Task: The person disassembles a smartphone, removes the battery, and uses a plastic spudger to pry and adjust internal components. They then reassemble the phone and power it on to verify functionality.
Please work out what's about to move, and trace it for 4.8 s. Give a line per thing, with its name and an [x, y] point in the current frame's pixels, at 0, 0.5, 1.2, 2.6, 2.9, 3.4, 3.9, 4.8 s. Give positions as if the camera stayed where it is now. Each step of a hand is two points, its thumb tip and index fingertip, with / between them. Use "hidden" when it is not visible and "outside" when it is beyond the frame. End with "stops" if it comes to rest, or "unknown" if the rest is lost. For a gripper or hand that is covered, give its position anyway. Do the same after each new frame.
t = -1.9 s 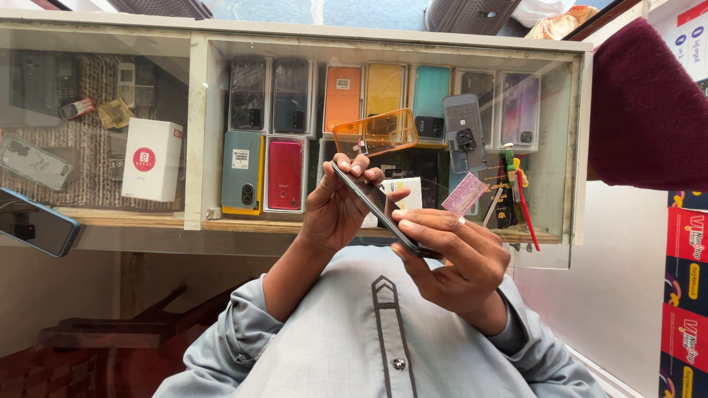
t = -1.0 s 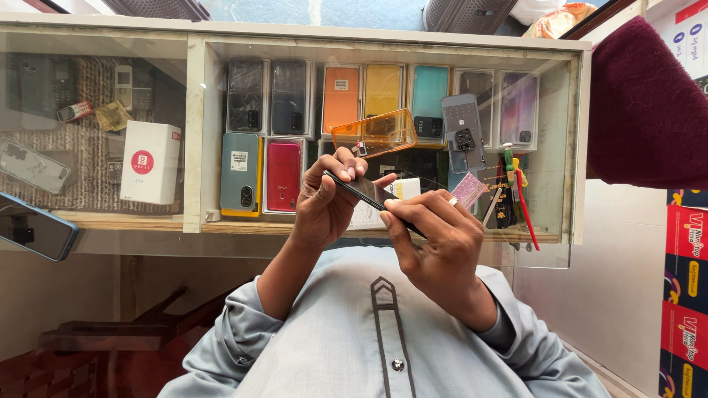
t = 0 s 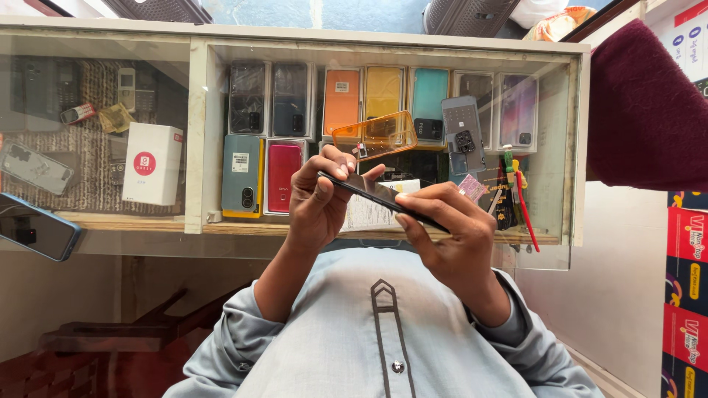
black smartphone with back cover removed: [383, 199] [384, 201] [385, 199] [388, 259] [393, 240] [398, 241] [399, 243] [402, 247]
left hand: [323, 181]/[344, 181] [331, 188]/[351, 184] [319, 183]/[340, 181] [382, 219]/[390, 229] [377, 209]/[387, 222] [388, 212]/[395, 221] [388, 216]/[396, 220] [385, 223]/[396, 224]
right hand: [400, 214]/[403, 198] [396, 213]/[400, 202] [409, 217]/[413, 200] [412, 208]/[398, 215] [429, 201]/[411, 184] [426, 197]/[409, 191] [427, 199]/[410, 194] [431, 204]/[413, 196]

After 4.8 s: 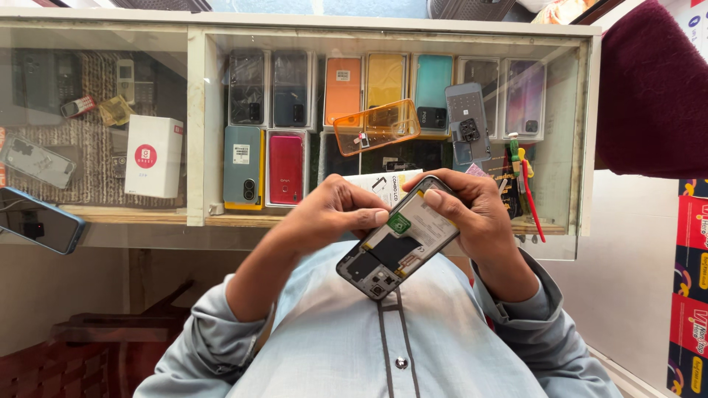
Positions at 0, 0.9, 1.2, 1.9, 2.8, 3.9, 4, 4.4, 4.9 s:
black smartphone with back cover removed: [400, 238] [398, 236] [397, 220] [409, 203] [409, 222] [420, 241] [420, 245] [414, 237] [399, 224]
left hand: [383, 214]/[395, 215] [388, 202]/[401, 210] [368, 201]/[389, 197] [390, 213]/[395, 192] [403, 228]/[404, 215] [397, 251]/[400, 230] [395, 254]/[399, 232] [397, 244]/[406, 230] [386, 205]/[396, 204]
right hand: [429, 193]/[412, 185] [435, 184]/[414, 179] [442, 172]/[423, 166] [457, 210]/[449, 191] [419, 229]/[424, 211] [424, 256]/[449, 237] [419, 259]/[444, 239] [421, 244]/[439, 224] [413, 190]/[408, 180]

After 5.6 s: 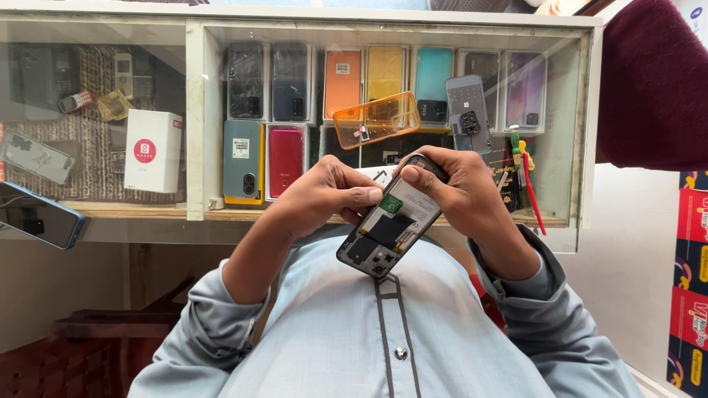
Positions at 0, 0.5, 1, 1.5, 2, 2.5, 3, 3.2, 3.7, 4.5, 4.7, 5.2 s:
black smartphone with back cover removed: [393, 217] [392, 217] [399, 207] [409, 202] [401, 206] [397, 188] [378, 180] [386, 185] [390, 181] [392, 173] [388, 183] [393, 187]
left hand: [376, 193]/[386, 200] [379, 189]/[387, 198] [384, 183]/[396, 175] [396, 204]/[408, 183] [388, 204]/[392, 190] [357, 179]/[343, 139] [334, 173]/[331, 161] [340, 170]/[338, 160] [349, 171]/[347, 158] [349, 165]/[344, 157] [376, 184]/[361, 169] [384, 188]/[377, 173]
right hand: [403, 173]/[399, 178] [402, 168]/[396, 173] [431, 158]/[416, 152] [425, 229]/[433, 196] [410, 229]/[423, 196] [408, 194]/[416, 182] [403, 194]/[407, 176] [405, 194]/[410, 181] [398, 189]/[405, 173] [414, 188]/[417, 166] [393, 192]/[398, 177] [381, 189]/[385, 174]

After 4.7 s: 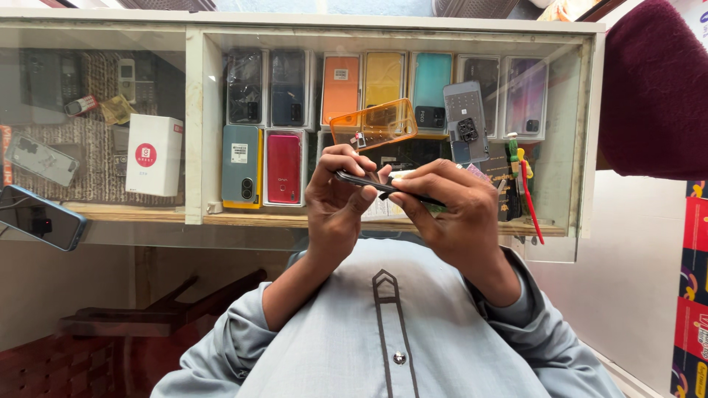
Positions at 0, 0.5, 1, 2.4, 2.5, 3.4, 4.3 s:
black smartphone with back cover removed: [387, 189] [393, 194] [386, 176] [393, 170] [393, 171] [388, 168] [375, 176]
left hand: [375, 190]/[362, 174] [383, 194]/[377, 178] [326, 157]/[337, 153] [407, 213]/[385, 156] [409, 215]/[384, 157] [383, 184]/[374, 147] [352, 181]/[361, 156]
right hand: [392, 198]/[397, 183] [380, 195]/[385, 181] [429, 194]/[435, 176] [396, 190]/[384, 147] [403, 187]/[384, 148] [418, 157]/[388, 155] [386, 179]/[387, 153]

